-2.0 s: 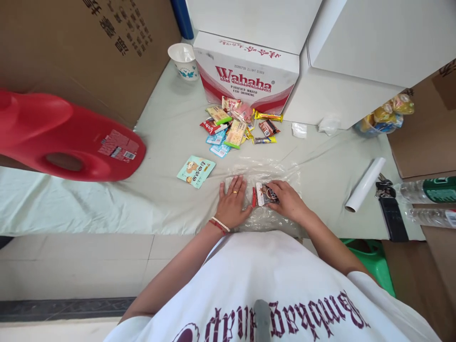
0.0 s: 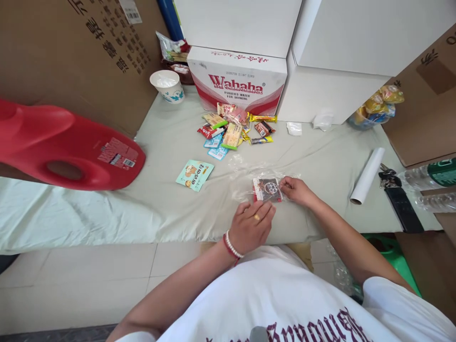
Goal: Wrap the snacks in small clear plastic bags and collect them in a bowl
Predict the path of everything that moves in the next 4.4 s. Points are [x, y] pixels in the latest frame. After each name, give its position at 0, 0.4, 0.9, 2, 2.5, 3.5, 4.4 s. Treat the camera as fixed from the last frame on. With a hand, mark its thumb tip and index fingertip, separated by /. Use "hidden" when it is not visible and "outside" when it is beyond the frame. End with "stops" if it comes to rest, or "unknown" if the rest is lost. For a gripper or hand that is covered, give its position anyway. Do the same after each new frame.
red and white snack packet with dark contents: [267, 190] [267, 190] [267, 190] [262, 190] [263, 188] [269, 188] [260, 180]
small clear plastic bag: [262, 186] [273, 185] [272, 189] [259, 190] [269, 189] [275, 188] [257, 178]
left hand: [264, 220]/[274, 209] [267, 195]/[270, 189] [267, 198]/[270, 192] [229, 184]/[230, 179] [258, 190]/[249, 192] [267, 190]/[266, 194] [239, 181]/[243, 178]
right hand: [279, 187]/[280, 190] [281, 169]/[285, 165] [268, 181]/[262, 182] [270, 198]/[258, 199] [262, 204]/[256, 198] [282, 183]/[284, 186] [270, 190]/[266, 182]

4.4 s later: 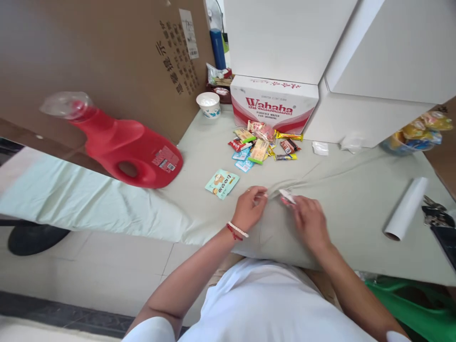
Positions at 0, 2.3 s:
red and white snack packet with dark contents: [286, 197] [320, 198]
small clear plastic bag: [282, 195] [319, 197]
right hand: [294, 208]/[290, 199] [336, 197]/[326, 193]

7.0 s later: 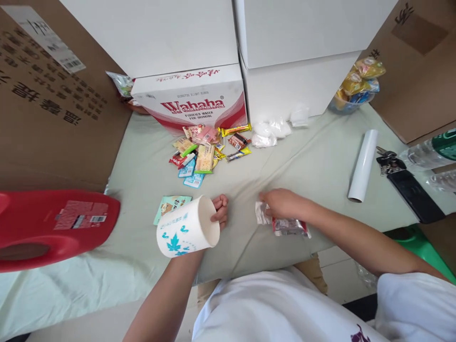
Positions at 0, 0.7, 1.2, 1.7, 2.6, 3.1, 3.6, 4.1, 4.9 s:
red and white snack packet with dark contents: [291, 226] [316, 265] [353, 170] [359, 140] [244, 202] [274, 187] [276, 189] [264, 184] [256, 181]
small clear plastic bag: [283, 223] [307, 269] [352, 169] [358, 138] [231, 204] [264, 184] [266, 186] [259, 184] [255, 182]
white paper cup with blue leaves: [187, 228] [290, 167] [345, 134] [355, 115] [355, 119] stops
translucent pink bowl: [137, 106] [137, 106] [137, 106] [137, 106] [137, 106] [137, 106] [133, 105] [136, 164] [158, 181]
bunch of assorted snack packets: [123, 85] [123, 85] [123, 85] [123, 85] [123, 85] [123, 85] [123, 85] [118, 145] [145, 160]
right hand: [268, 214]/[264, 206] [274, 245]/[258, 203] [351, 146]/[353, 148] [361, 117]/[363, 113] [236, 202]/[239, 187] [262, 184]/[270, 173] [262, 185]/[270, 174] [256, 180]/[261, 170] [258, 180]/[260, 170]

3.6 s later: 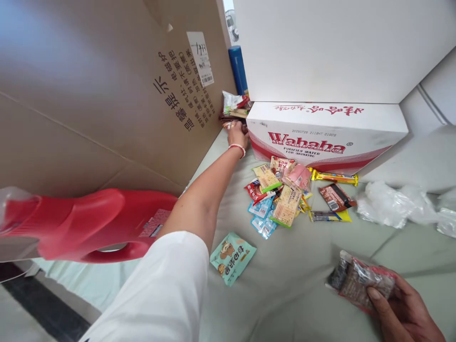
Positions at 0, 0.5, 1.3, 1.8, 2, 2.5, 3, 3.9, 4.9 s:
red and white snack packet with dark contents: [365, 281] [363, 284] [365, 288] [366, 287] [368, 288] outside outside outside outside
small clear plastic bag: [361, 279] [360, 283] [362, 286] [365, 286] [367, 287] outside outside outside outside
translucent pink bowl: [236, 121] [222, 186] [252, 248] [353, 189] [328, 154] outside outside stops
bunch of assorted snack packets: [236, 105] [218, 167] [248, 213] [332, 201] [310, 219] stops
left hand: [248, 130]/[245, 129] [231, 203]/[232, 200] [262, 289]/[259, 277] [303, 202]/[297, 216] [295, 211]/[292, 229] outside outside unknown
right hand: [369, 291]/[377, 269] [374, 291]/[375, 265] [379, 296]/[371, 263] [383, 297]/[373, 265] [384, 295]/[374, 263] outside outside outside outside

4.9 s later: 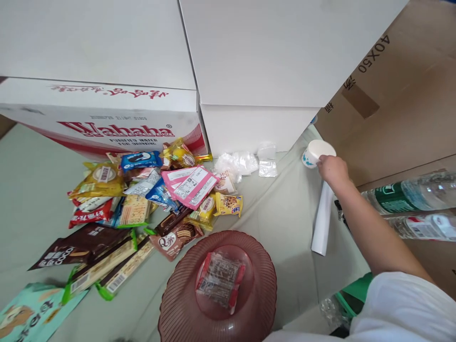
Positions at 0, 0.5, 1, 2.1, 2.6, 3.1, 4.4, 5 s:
red and white snack packet with dark contents: [220, 280] [220, 280] [220, 280] [220, 280] [301, 182] hidden [300, 215] [300, 215]
small clear plastic bag: [220, 280] [220, 280] [220, 280] [220, 280] [301, 182] hidden [300, 215] [300, 215]
white paper cup with blue leaves: [318, 155] [319, 139] [322, 141] stops
translucent pink bowl: [218, 290] [218, 290] [220, 296] [316, 178] stops
white roll: [323, 215] [323, 215] [335, 211] [352, 237] [344, 246] stops
small clear plastic bag: [268, 168] [268, 168] [268, 168] [268, 168] [268, 168] [268, 168] [223, 280] [215, 270]
right hand: [319, 165]/[318, 164] [316, 148]/[323, 141] [335, 218]/[339, 205] [348, 216]/[342, 204] [299, 185]/[298, 165] unknown

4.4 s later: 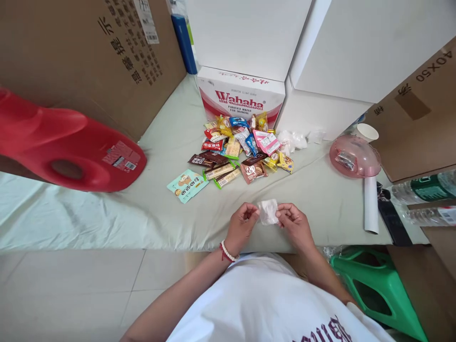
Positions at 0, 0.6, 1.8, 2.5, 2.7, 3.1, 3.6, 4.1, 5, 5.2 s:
small clear plastic bag: [268, 212] [263, 204] [262, 204] [273, 202] [265, 203] [261, 207] [267, 200] [266, 209] [277, 213] [273, 208]
left hand: [265, 211]/[260, 212] [244, 202]/[242, 207] [261, 208]/[257, 211] [242, 211]/[240, 214] [249, 214]/[244, 216] [245, 211]/[238, 214] [252, 206]/[248, 214] [259, 215]/[255, 218] [270, 202]/[270, 200] [265, 200]/[263, 197]
right hand: [276, 212]/[277, 209] [288, 201]/[289, 200] [273, 207]/[272, 207] [311, 193]/[308, 189] [278, 209]/[273, 202] [268, 213]/[263, 213] [277, 218]/[271, 219] [271, 208]/[272, 212] [288, 220]/[290, 225] [285, 220]/[284, 216]

